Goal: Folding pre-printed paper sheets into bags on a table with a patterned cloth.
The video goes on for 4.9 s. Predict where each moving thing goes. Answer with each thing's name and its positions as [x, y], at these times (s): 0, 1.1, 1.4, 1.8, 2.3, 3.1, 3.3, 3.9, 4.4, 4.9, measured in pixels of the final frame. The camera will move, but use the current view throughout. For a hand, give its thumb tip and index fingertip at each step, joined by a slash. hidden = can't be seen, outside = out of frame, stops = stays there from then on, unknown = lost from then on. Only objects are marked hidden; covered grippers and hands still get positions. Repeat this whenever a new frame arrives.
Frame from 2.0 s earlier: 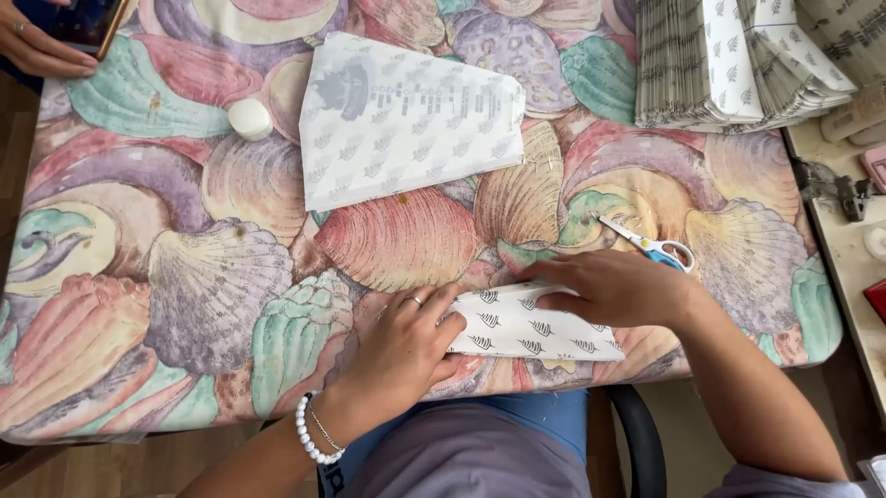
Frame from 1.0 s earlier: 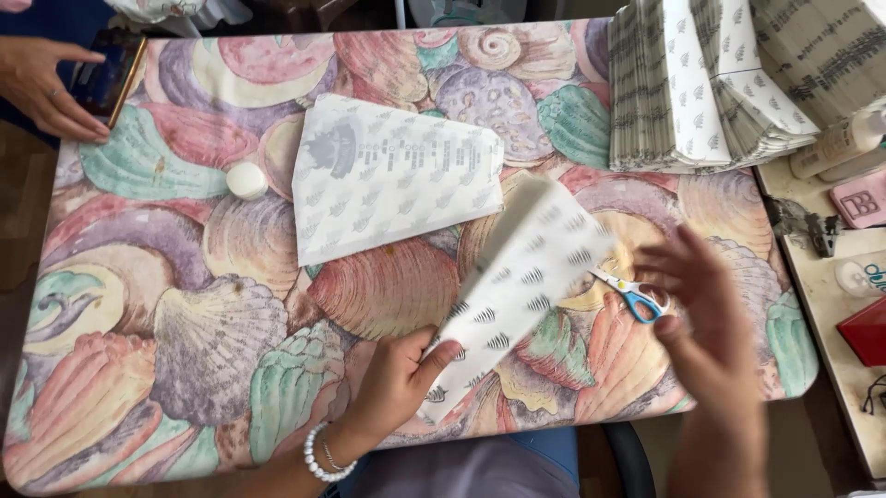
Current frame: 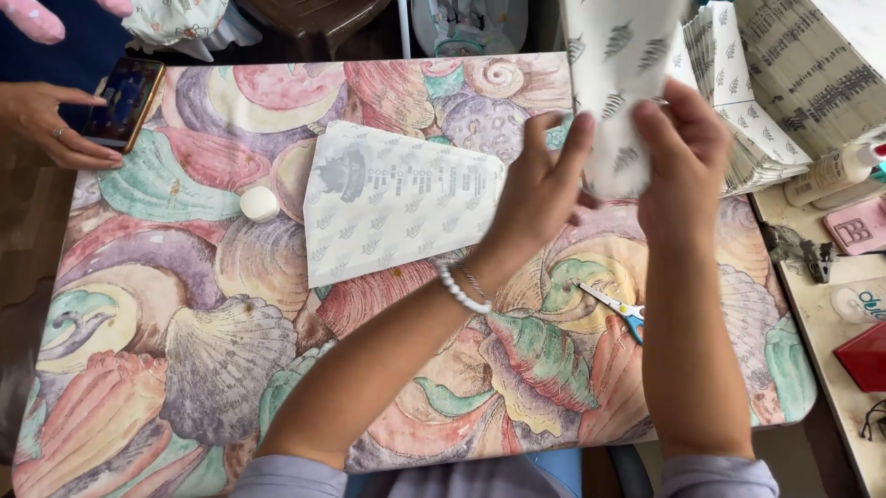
folded leaf-print paper sheets: [623, 76] [558, 113] [562, 119] stops
bunch of printed white paper sheets: [399, 198] [399, 198] [399, 198] [397, 191] [403, 180] [392, 202] [395, 198] [401, 190] [394, 202] [434, 335]
left hand: [592, 121]/[568, 121] [268, 218]/[239, 198] [276, 219]/[246, 200] [295, 236]/[287, 223] [371, 282]/[367, 248] [358, 248]/[363, 254] [356, 243]/[358, 205] [355, 237]/[356, 243] [374, 256]/[348, 233] [371, 339]/[367, 307]
right hand: [639, 102]/[641, 77] [530, 161]/[601, 106] [509, 137]/[571, 86] [395, 266]/[383, 253] [419, 217]/[414, 206] [405, 247]/[396, 230] [410, 234]/[401, 212] [421, 222]/[428, 186] [421, 218]/[415, 186] [437, 424]/[417, 395]

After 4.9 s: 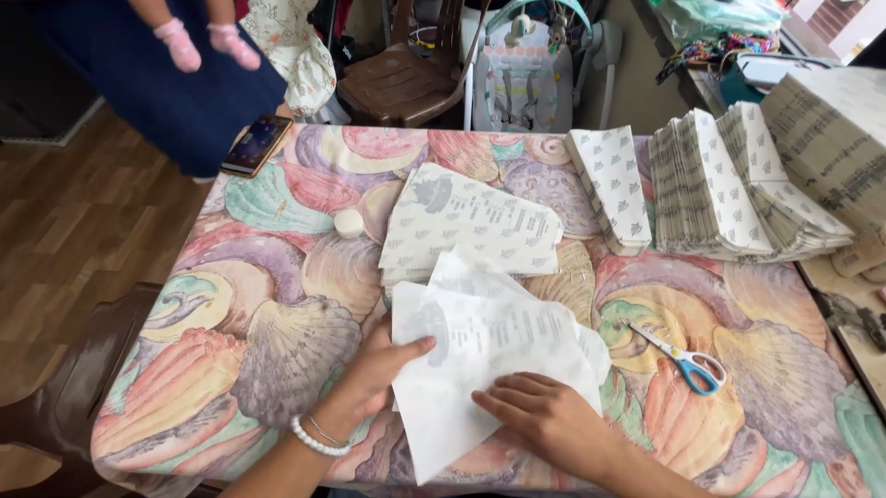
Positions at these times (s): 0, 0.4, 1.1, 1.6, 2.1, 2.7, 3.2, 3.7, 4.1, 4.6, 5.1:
bunch of printed white paper sheets: [487, 360] [479, 359] [494, 353] [504, 360] [482, 348] [479, 384] [508, 364] [500, 367] [501, 357] [494, 350] [498, 346]
left hand: [437, 341]/[433, 316] [429, 366]/[427, 348] [423, 346]/[418, 357] [428, 364]/[432, 373] [410, 361]/[408, 348] [401, 367]/[398, 359] [406, 376]/[391, 332] [397, 370]/[409, 358] [395, 365]/[410, 360] [378, 359]/[393, 355] [393, 358]/[406, 354]
right hand: [494, 427]/[475, 396] [572, 390]/[627, 323] [578, 387]/[629, 312] [571, 392]/[640, 316] [594, 391]/[659, 336] [584, 386]/[641, 335] [594, 387]/[661, 341] [577, 389]/[647, 335] [586, 389]/[649, 343] [572, 386]/[631, 332] [564, 381]/[602, 337]

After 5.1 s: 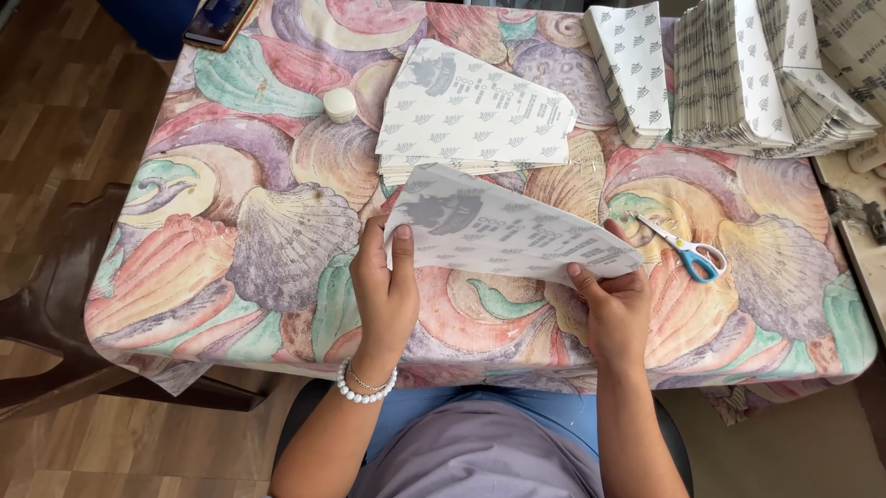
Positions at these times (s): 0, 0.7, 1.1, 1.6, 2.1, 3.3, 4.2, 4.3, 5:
bunch of printed white paper sheets: [505, 230] [505, 229] [500, 231] [498, 260] [513, 310] [508, 311] [510, 311] [510, 311] [523, 314]
left hand: [398, 232]/[411, 231] [413, 230]/[411, 210] [407, 235]/[416, 236] [412, 270]/[420, 281] [445, 241]/[448, 241] [433, 243]/[433, 256] [419, 249]/[427, 252] [408, 253]/[416, 249] [443, 287]/[459, 248]
right hand: [570, 265]/[611, 223] [610, 236]/[672, 196] [551, 200]/[552, 195] [567, 212]/[568, 217] [513, 240]/[511, 239] [508, 256]/[499, 253] [508, 254]/[483, 255] [506, 254]/[481, 255] [567, 246]/[554, 249]

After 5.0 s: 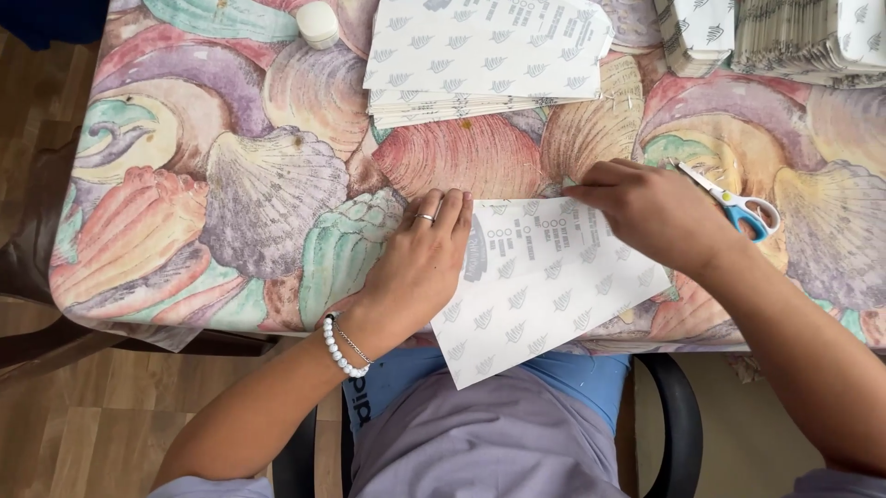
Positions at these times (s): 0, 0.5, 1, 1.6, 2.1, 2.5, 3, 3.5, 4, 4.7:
left hand: [446, 246]/[465, 200] [442, 235]/[474, 192] [442, 243]/[483, 194] [438, 242]/[482, 197] [437, 241]/[480, 200] [450, 240]/[504, 202] [445, 240]/[464, 204] [502, 237]/[531, 202] [514, 245]/[536, 198] [513, 234]/[546, 194]
right hand: [594, 197]/[577, 200] [632, 204]/[586, 196] [637, 216]/[576, 200] [620, 220]/[535, 196] [622, 217]/[562, 200] [621, 220]/[572, 201] [602, 217]/[609, 216] [613, 222]/[617, 218] [620, 220]/[627, 223] [673, 218]/[626, 202]

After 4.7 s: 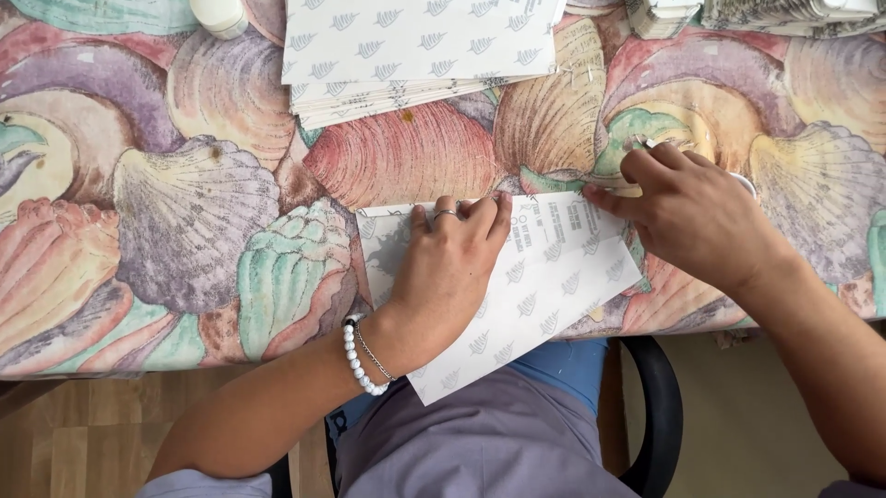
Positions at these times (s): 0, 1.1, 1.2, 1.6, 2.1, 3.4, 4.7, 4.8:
bunch of printed white paper sheets: [501, 281] [503, 281] [502, 278] [590, 228] [574, 232] [519, 273] [530, 279] [531, 278]
left hand: [469, 241]/[500, 195] [500, 223]/[504, 189] [501, 227]/[506, 172] [512, 221]/[518, 193] [324, 378]/[221, 98] [396, 254]/[412, 243] [408, 309]/[422, 303] [408, 312]/[435, 295]
right hand: [641, 207]/[591, 192] [708, 231]/[668, 200] [700, 244]/[670, 201] [661, 264]/[764, 181] [623, 255]/[660, 126] [459, 358]/[446, 337] [487, 313]/[477, 303] [492, 311]/[483, 301]

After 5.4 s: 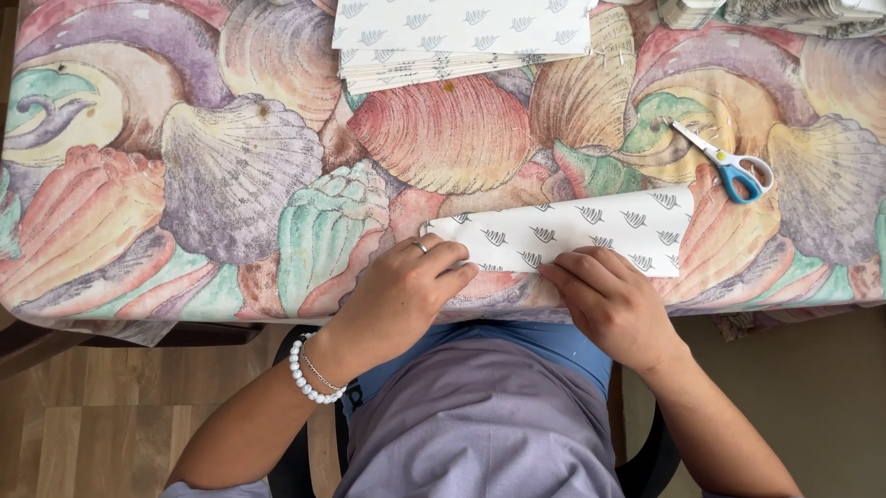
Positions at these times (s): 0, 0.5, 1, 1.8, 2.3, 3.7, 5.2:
bunch of printed white paper sheets: [570, 235] [570, 235] [569, 233] [563, 238] [553, 233] [551, 232] [559, 238]
right hand: [558, 275]/[551, 273] [575, 273]/[571, 273] [587, 276]/[584, 274] [504, 257]/[497, 215] [656, 216]/[667, 184] [569, 219]/[561, 201] [516, 266]/[511, 212]

